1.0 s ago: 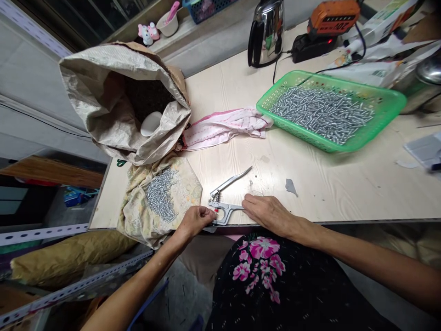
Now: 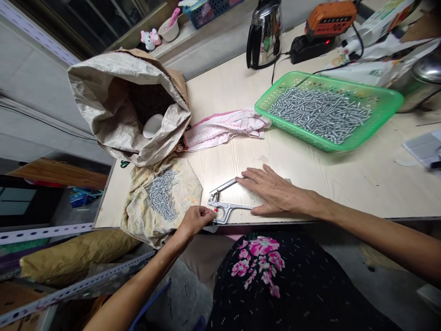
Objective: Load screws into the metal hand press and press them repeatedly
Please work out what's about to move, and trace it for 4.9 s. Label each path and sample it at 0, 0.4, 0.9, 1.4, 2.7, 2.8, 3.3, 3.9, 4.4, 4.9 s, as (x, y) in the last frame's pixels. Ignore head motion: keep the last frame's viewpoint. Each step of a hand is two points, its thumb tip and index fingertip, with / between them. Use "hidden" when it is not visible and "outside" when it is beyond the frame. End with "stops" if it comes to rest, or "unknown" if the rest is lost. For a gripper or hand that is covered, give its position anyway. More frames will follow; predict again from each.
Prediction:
silver metal hand press: (224, 204) (225, 204) (231, 200) (227, 200) (221, 205) (220, 206) (217, 209) (224, 205) stops
left hand: (218, 214)/(212, 222) (220, 211)/(216, 211) (244, 206)/(245, 190) (247, 205)/(240, 206) (270, 250)/(262, 227) (267, 249)/(260, 228) (171, 189)/(175, 190) (209, 207)/(209, 208) (201, 211)/(205, 212) (212, 210)/(210, 212)
right hand: (253, 210)/(237, 181) (253, 207)/(238, 187) (251, 206)/(246, 191) (257, 205)/(250, 208) (203, 214)/(206, 215) (197, 210)/(200, 211) (275, 137)/(270, 135) (245, 211)/(246, 216) stops

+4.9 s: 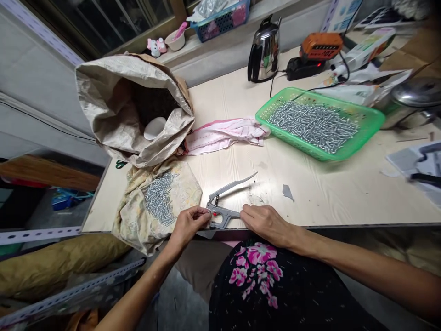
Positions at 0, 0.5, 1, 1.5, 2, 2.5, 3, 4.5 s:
silver metal hand press: (224, 209) (224, 209) (223, 208) (224, 207) (225, 208) (224, 208) (233, 205) (219, 197)
left hand: (213, 214)/(210, 216) (218, 219)/(211, 225) (220, 223)/(212, 223) (221, 222)/(214, 222) (222, 222)/(213, 222) (222, 221)/(213, 222) (232, 213)/(238, 193) (259, 225)/(254, 205)
right hand: (248, 215)/(247, 223) (247, 215)/(246, 223) (247, 213)/(247, 222) (246, 213)/(246, 218) (243, 221)/(239, 192) (244, 213)/(238, 188) (245, 217)/(239, 186) (232, 178)/(233, 177)

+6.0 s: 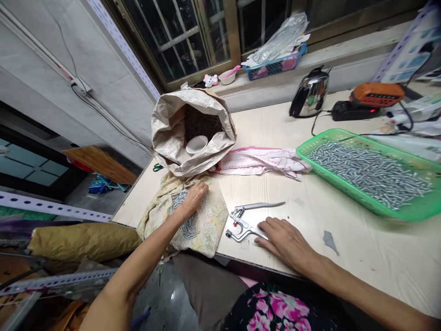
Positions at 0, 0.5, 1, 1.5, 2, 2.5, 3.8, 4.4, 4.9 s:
silver metal hand press: (247, 223) (247, 225) (251, 224) (251, 224) (254, 227) (254, 228) (250, 231) (246, 235) (250, 238)
small silver screw: hidden hidden (232, 228) (237, 230) (238, 235) (239, 236) hidden hidden hidden
left hand: (206, 191)/(207, 194) (207, 189)/(208, 190) (233, 229)/(230, 230) (238, 231)/(235, 235) (240, 236)/(234, 240) (243, 236)/(237, 234) (297, 287)/(293, 254) (294, 297)/(286, 268) (203, 189)/(205, 188)
right hand: (260, 238)/(263, 234) (259, 233)/(260, 236) (269, 233)/(266, 239) (269, 233)/(265, 239) (266, 243)/(265, 206) (272, 236)/(263, 212) (273, 212)/(277, 214) (218, 231)/(219, 233) (323, 186)/(318, 174)

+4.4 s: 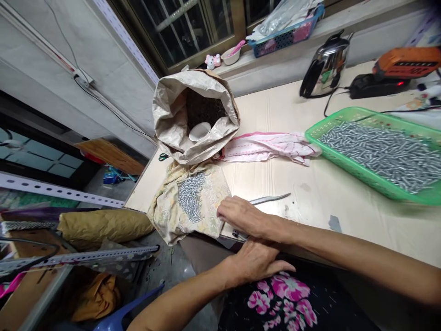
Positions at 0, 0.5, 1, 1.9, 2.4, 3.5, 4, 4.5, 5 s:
silver metal hand press: (248, 219) (252, 221) (253, 218) (254, 219) (254, 219) (262, 211) (251, 212) (252, 213) (252, 216)
small silver screw: hidden hidden (217, 179) (240, 227) (240, 227) hidden hidden hidden hidden
left hand: (293, 274)/(288, 248) (206, 176)/(208, 175) (217, 180)/(218, 181) (243, 228)/(237, 231) (242, 227)/(235, 233) (273, 220)/(276, 211) (296, 258)/(292, 231) (290, 262)/(283, 243) (206, 175)/(207, 179)
right hand: (221, 214)/(222, 217) (330, 168)/(326, 156) (264, 227)/(265, 232) (265, 230)/(266, 230) (269, 229)/(266, 200) (279, 218)/(279, 210) (271, 194)/(271, 192) (230, 209)/(230, 211) unknown

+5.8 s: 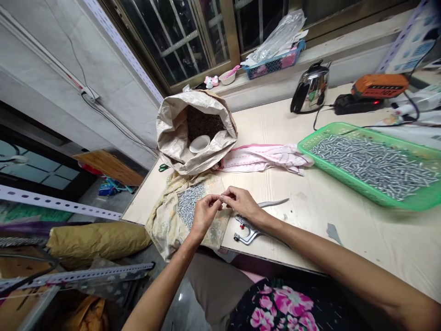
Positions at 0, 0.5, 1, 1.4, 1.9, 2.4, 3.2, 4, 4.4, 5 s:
silver metal hand press: (252, 226) (252, 226) (252, 224) (253, 223) (254, 224) (254, 225) (261, 220) (254, 223) stops
small silver screw: (220, 198) (205, 202) (235, 227) (242, 231) (242, 235) (242, 236) hidden hidden hidden hidden
left hand: (223, 200)/(224, 200) (209, 203)/(206, 203) (236, 227)/(233, 229) (243, 230)/(239, 234) (247, 235)/(237, 242) (246, 235)/(236, 243) (279, 233)/(280, 219) (295, 261)/(300, 246) (298, 277)/(294, 269) (203, 194)/(202, 197)
right hand: (220, 198)/(222, 201) (210, 198)/(204, 190) (270, 235)/(274, 240) (275, 231)/(275, 241) (272, 233)/(273, 238) (276, 235)/(266, 203) (284, 231)/(281, 221) (281, 201)/(284, 202) (236, 229)/(240, 232) (330, 151)/(334, 136)

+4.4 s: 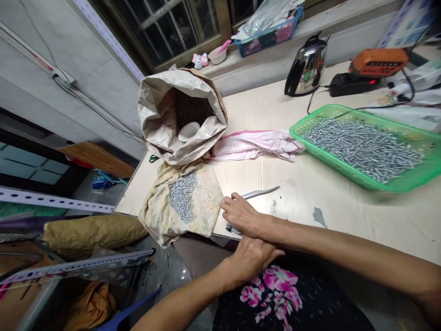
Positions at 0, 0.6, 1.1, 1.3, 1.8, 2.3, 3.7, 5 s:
silver metal hand press: (245, 211) (242, 213) (246, 212) (246, 210) (242, 212) (242, 213) (257, 206) (242, 216)
small silver screw: hidden hidden hidden (210, 187) (232, 221) (231, 222) hidden hidden
left hand: (282, 258)/(280, 250) (193, 183)/(193, 187) (195, 182)/(197, 186) (208, 191)/(208, 191) (235, 220)/(230, 222) (234, 224)/(228, 227) unknown
right hand: (226, 216)/(230, 219) (318, 135)/(324, 118) (255, 225)/(258, 223) (254, 220)/(256, 222) (260, 222)/(257, 228) (259, 222)/(256, 227) (263, 217)/(271, 207) (227, 225)/(228, 225)

